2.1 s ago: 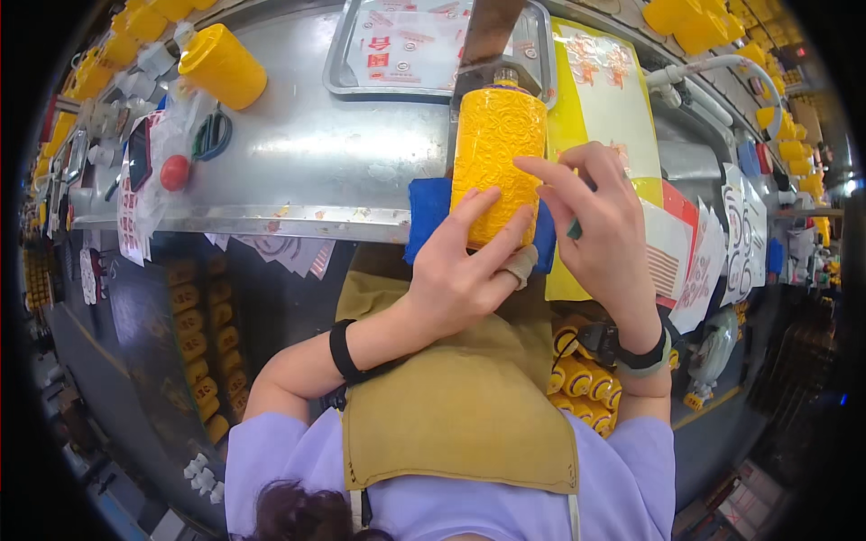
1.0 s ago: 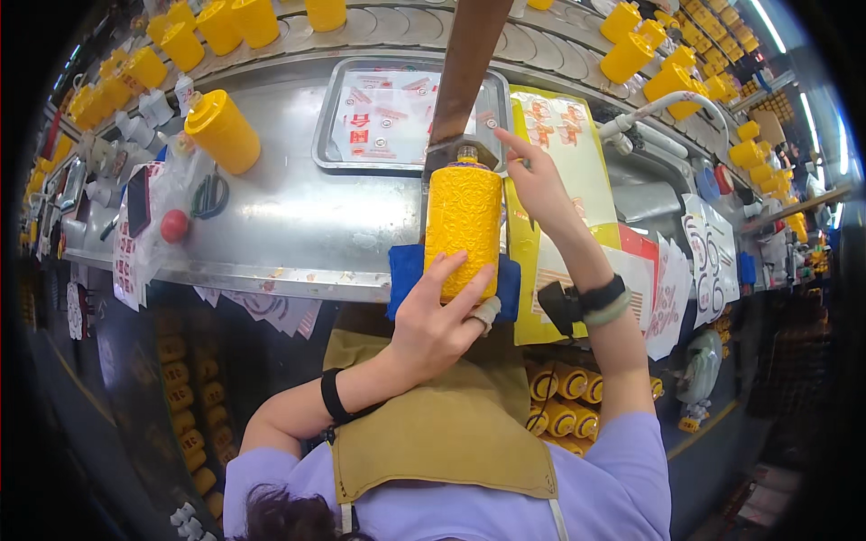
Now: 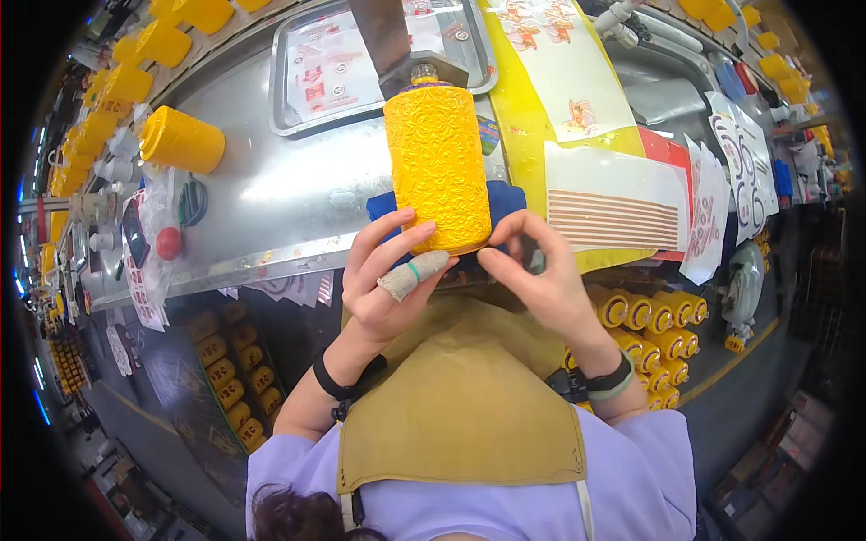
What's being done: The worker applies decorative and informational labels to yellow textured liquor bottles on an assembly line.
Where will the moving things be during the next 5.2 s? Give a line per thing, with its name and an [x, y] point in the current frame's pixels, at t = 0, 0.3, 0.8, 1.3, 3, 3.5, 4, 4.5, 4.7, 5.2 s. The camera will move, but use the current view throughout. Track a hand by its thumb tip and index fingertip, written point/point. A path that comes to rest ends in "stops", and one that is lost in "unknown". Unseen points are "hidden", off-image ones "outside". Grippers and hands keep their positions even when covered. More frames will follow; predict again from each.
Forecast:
green squeegee: [536, 258] [525, 260] [522, 259] [523, 259] [498, 306] [499, 307] [499, 275] [530, 268] [540, 263] [538, 270]
left hand: [447, 262]/[439, 256] [442, 260]/[442, 255] [439, 263]/[442, 254] [439, 263]/[442, 254] [434, 259]/[439, 255] [433, 262]/[442, 253] [433, 256]/[445, 251] [447, 258]/[464, 248] stops
right hand: [481, 257]/[495, 245] [472, 255]/[490, 246] [471, 255]/[491, 247] [469, 258]/[491, 249] [467, 253]/[494, 239] [470, 251]/[494, 242] [499, 242]/[506, 240] [542, 226]/[537, 227] [557, 221]/[550, 222] [559, 226]/[551, 225]

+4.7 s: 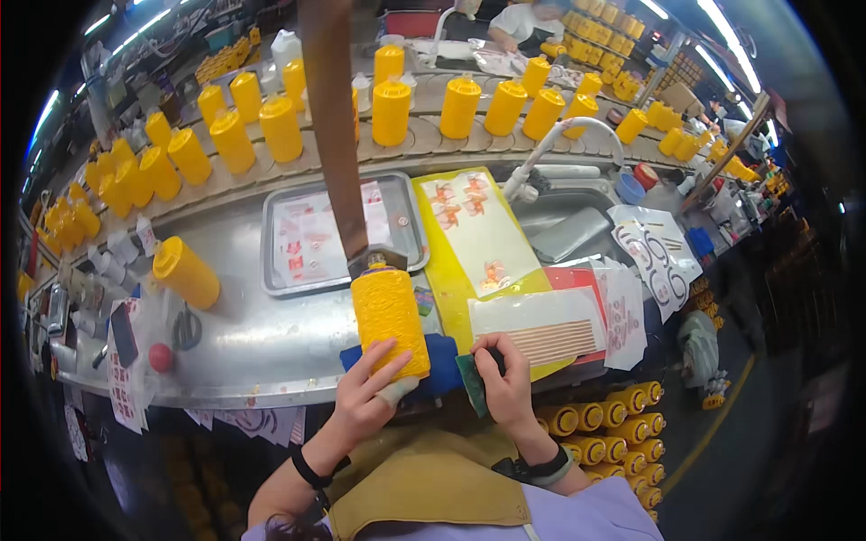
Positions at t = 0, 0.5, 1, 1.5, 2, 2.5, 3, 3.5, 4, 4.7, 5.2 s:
green squeegee: [472, 383] [470, 387] [481, 380] [478, 383] [491, 378] [498, 373] [492, 380] [540, 324] [522, 289] hidden hidden
horse decal: [495, 272] [495, 272] [495, 272] [495, 272] [495, 272] [495, 272] [495, 272] [495, 272] [495, 272] [495, 272] [512, 249]
left hand: [397, 384]/[411, 380] [408, 385]/[413, 384] [412, 379]/[418, 378] [411, 376]/[405, 382] [406, 380]/[403, 381] [403, 380]/[393, 386] [421, 379]/[420, 378] [394, 376]/[364, 336] [395, 378]/[370, 337] [394, 383]/[370, 342] [390, 384]/[370, 345]
right hand: [479, 351]/[475, 354] [480, 353]/[475, 354] [495, 346]/[488, 347] [487, 347]/[480, 351] [494, 343]/[486, 347] [503, 338]/[495, 340] [496, 345]/[490, 346] [533, 308]/[525, 295] [524, 281]/[496, 266] [541, 228]/[539, 231] [520, 243]/[531, 246]

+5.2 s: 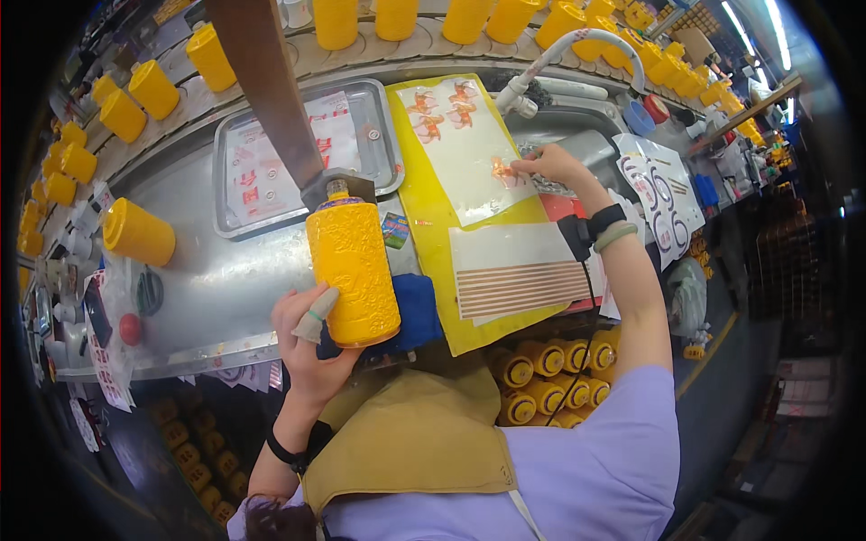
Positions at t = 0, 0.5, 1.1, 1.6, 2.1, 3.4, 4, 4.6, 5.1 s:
green squeegee: hidden hidden [464, 204] [421, 245] [426, 257] stops
horse decal: [506, 172] [460, 177] [312, 240] [330, 256] stops
left hand: [361, 333]/[333, 294] [380, 327]/[322, 268] [382, 326]/[330, 270] [334, 253]/[325, 226] [331, 257]/[324, 224] [330, 257]/[322, 224] [329, 259]/[326, 227] [331, 260]/[322, 227] [359, 284]/[326, 231]
right hand: [514, 163]/[526, 167] [503, 158]/[520, 163] [403, 212]/[413, 217] [375, 249]/[389, 248] [384, 248]/[395, 246] stops

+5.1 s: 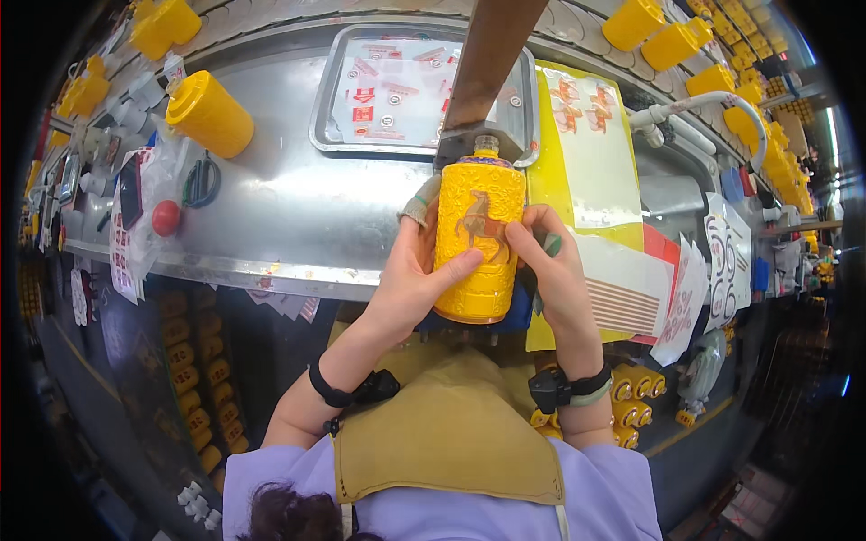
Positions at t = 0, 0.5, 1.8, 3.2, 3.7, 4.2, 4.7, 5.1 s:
green squeegee: [551, 245] [550, 246] [546, 242] [547, 220] stops
right hand: [507, 228]/[519, 227] [506, 234]/[519, 228] [502, 225]/[510, 227] [498, 220]/[518, 206] stops

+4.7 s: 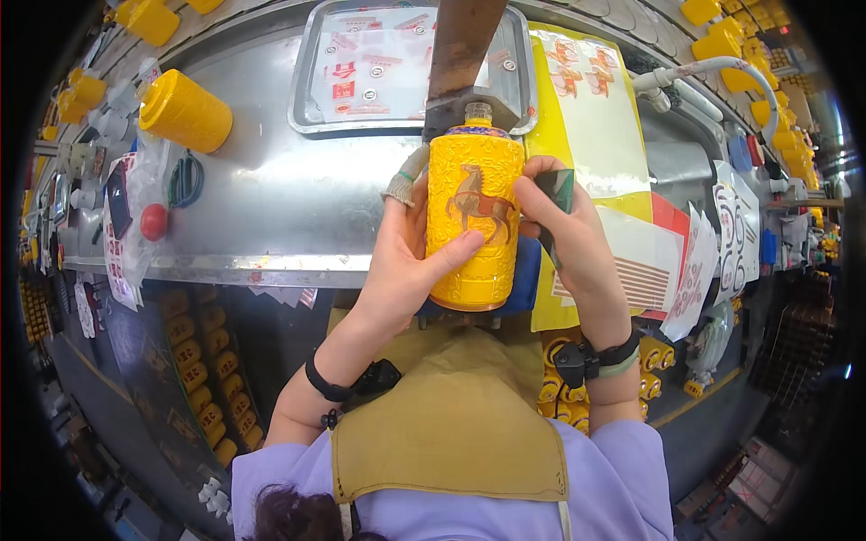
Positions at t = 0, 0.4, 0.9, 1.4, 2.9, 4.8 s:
green squeegee: [556, 197] [552, 194] [553, 195] [554, 195] [488, 180] [557, 205]
right hand: [510, 188]/[523, 176] [493, 198]/[522, 177] [497, 197]/[523, 176] [497, 198]/[523, 176] [525, 167]/[495, 100] [570, 196]/[567, 172]

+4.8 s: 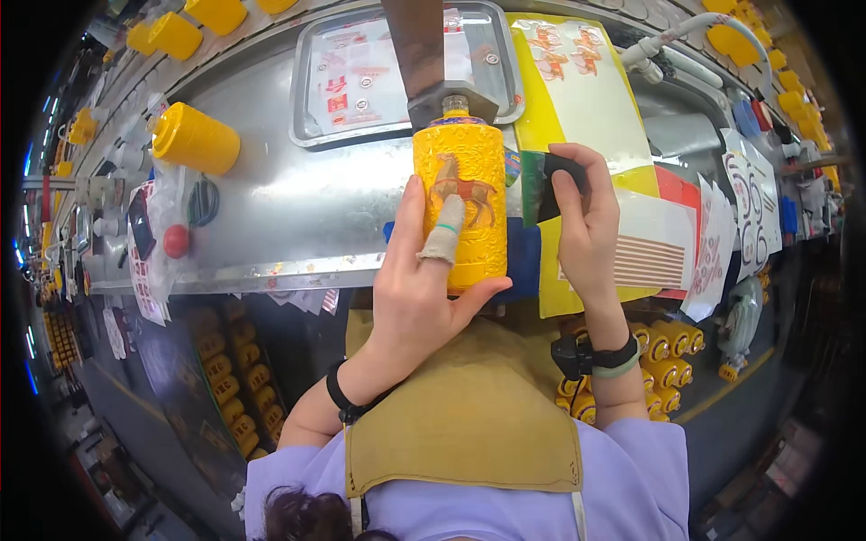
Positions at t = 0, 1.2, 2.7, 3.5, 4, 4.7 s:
green squeegee: [547, 185] [528, 181] hidden [471, 259] [554, 218] [482, 166]
horse decal: [463, 189] [465, 193] hidden [463, 190] [441, 194] [439, 191]
left hand: [507, 287]/[458, 199] [448, 188]/[423, 134] [320, 183]/[366, 150] [489, 284]/[416, 191] [486, 302]/[429, 186] [473, 275]/[415, 194]
right hand: [558, 174]/[552, 152] [481, 185]/[499, 163] [438, 215]/[420, 189] [512, 249]/[499, 246] [548, 228]/[564, 210] [502, 220]/[484, 206]

